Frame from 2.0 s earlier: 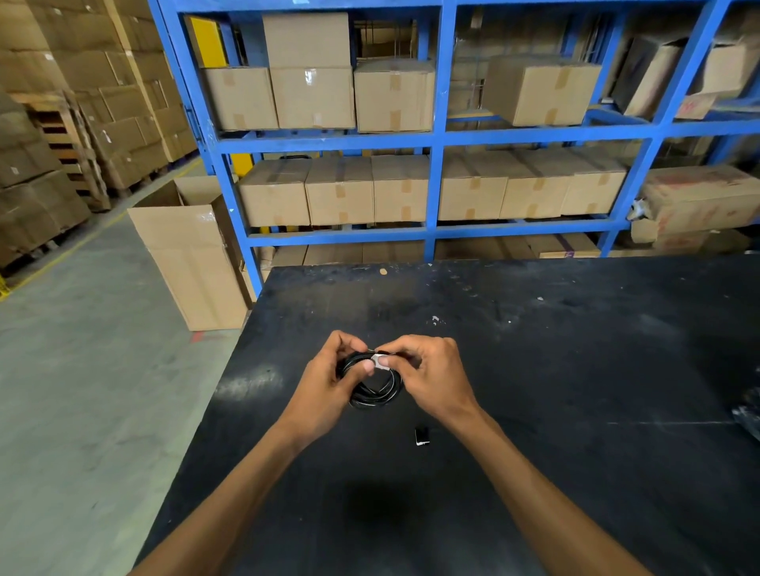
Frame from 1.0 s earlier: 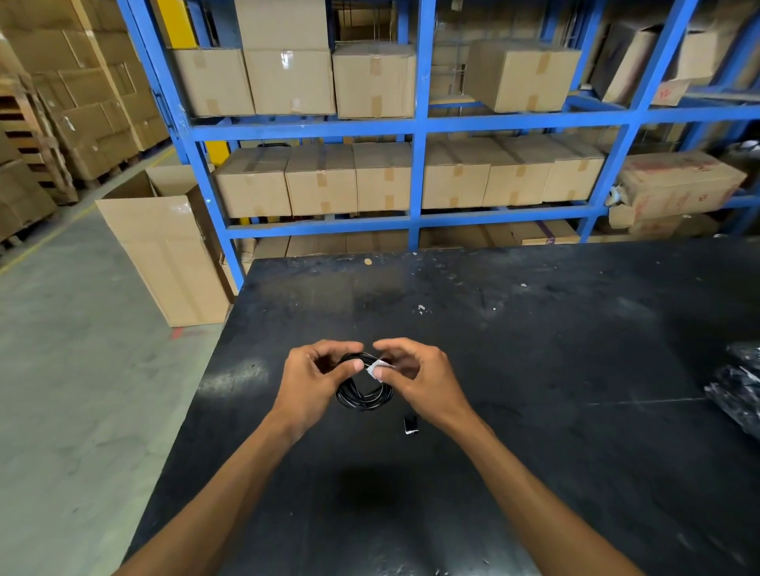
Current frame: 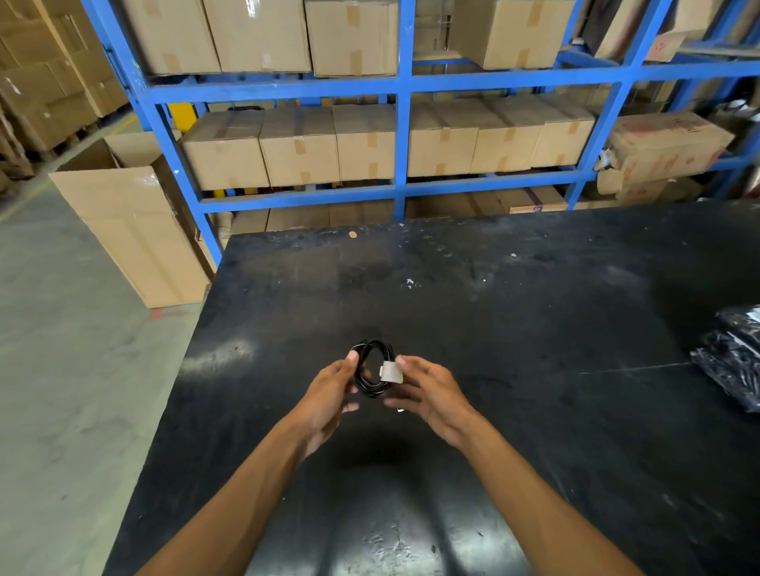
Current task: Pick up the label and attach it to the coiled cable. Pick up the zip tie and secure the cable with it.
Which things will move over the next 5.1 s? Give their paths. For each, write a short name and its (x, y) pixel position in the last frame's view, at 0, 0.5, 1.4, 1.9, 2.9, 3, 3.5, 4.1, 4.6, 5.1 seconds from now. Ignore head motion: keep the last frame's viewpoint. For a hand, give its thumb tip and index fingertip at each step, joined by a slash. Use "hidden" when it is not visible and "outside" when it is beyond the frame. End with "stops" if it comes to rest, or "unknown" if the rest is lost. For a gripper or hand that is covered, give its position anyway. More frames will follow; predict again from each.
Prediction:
coiled black cable with white label: (374, 368) (352, 371) (339, 383) (310, 391) (250, 398) (250, 394) (237, 378) stops
small black tie strap with white tab: (401, 409) (403, 398) (352, 355) (348, 366) (277, 422) (278, 418) (275, 402) (286, 362) (275, 376) (274, 382)
left hand: (356, 353)/(372, 373) (338, 358)/(354, 368) (323, 356)/(328, 365) (288, 363)/(310, 367) (238, 353)/(265, 355) (241, 348)/(261, 351) (264, 338)/(261, 338) (262, 337)/(261, 335) (258, 336)/(269, 335) (258, 329)/(267, 337)
right hand: (396, 359)/(388, 367) (418, 407)/(399, 389) (350, 359)/(350, 348) (355, 348)/(348, 341) (286, 388)/(271, 380) (287, 387)/(274, 377) (280, 374)/(266, 360) (278, 360)/(273, 362) stops

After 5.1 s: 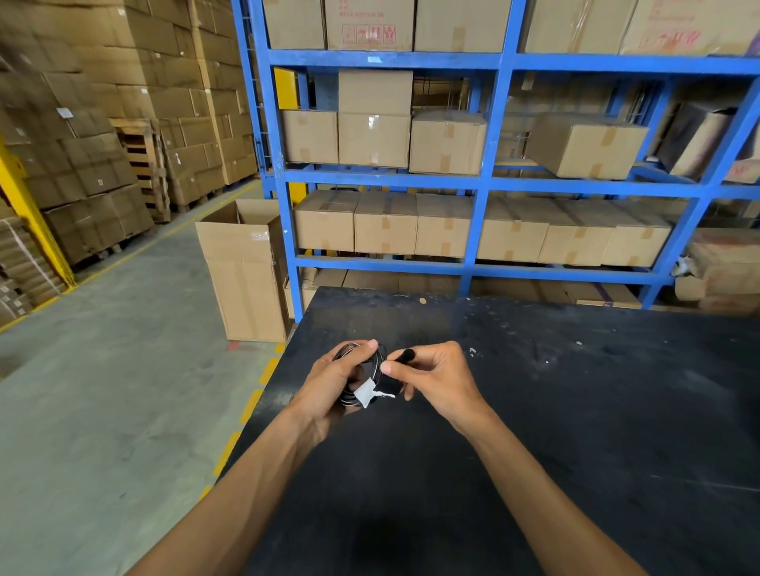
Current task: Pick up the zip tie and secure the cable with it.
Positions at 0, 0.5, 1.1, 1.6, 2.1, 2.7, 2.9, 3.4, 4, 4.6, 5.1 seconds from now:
coiled black cable with white label: (359, 375) (357, 379) (356, 376) (367, 374) (372, 372) (376, 367) (377, 367) (381, 368) (389, 368) (376, 374) (374, 373)
small black tie strap with white tab: (389, 380) (388, 402) (387, 394) (405, 376) (401, 346) (401, 346) (404, 344) (388, 355) (395, 356) (379, 364) (377, 353)
left hand: (378, 343)/(380, 351) (385, 358)/(378, 358) (378, 351)/(377, 352) (357, 345)/(376, 349) (362, 341)/(383, 343) (363, 337)/(385, 338) (362, 340)/(386, 340) (367, 335)/(386, 346) (382, 369)/(392, 339) (372, 382)/(374, 345) (381, 363)/(370, 346)
right hand: (386, 368)/(384, 369) (379, 386)/(379, 381) (375, 378)/(374, 368) (394, 364)/(391, 352) (402, 338)/(403, 328) (395, 347)/(396, 336) (393, 349)/(392, 338) (390, 337)/(391, 337) (401, 355)/(400, 339) (388, 358)/(379, 341) (387, 355)/(378, 341)

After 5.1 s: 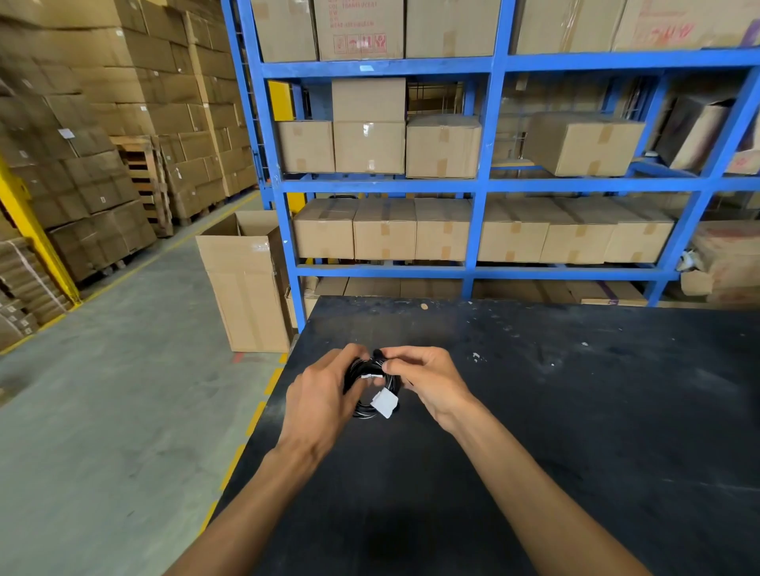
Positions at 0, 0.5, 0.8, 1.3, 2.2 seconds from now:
left hand: (378, 377)/(366, 360) (366, 374)/(373, 352) (361, 371)/(366, 370) (352, 366)/(359, 364) (367, 369)/(369, 366)
right hand: (384, 368)/(375, 354) (379, 372)/(372, 363) (376, 370)/(367, 361) (370, 377)/(367, 354) (378, 369)/(374, 360)

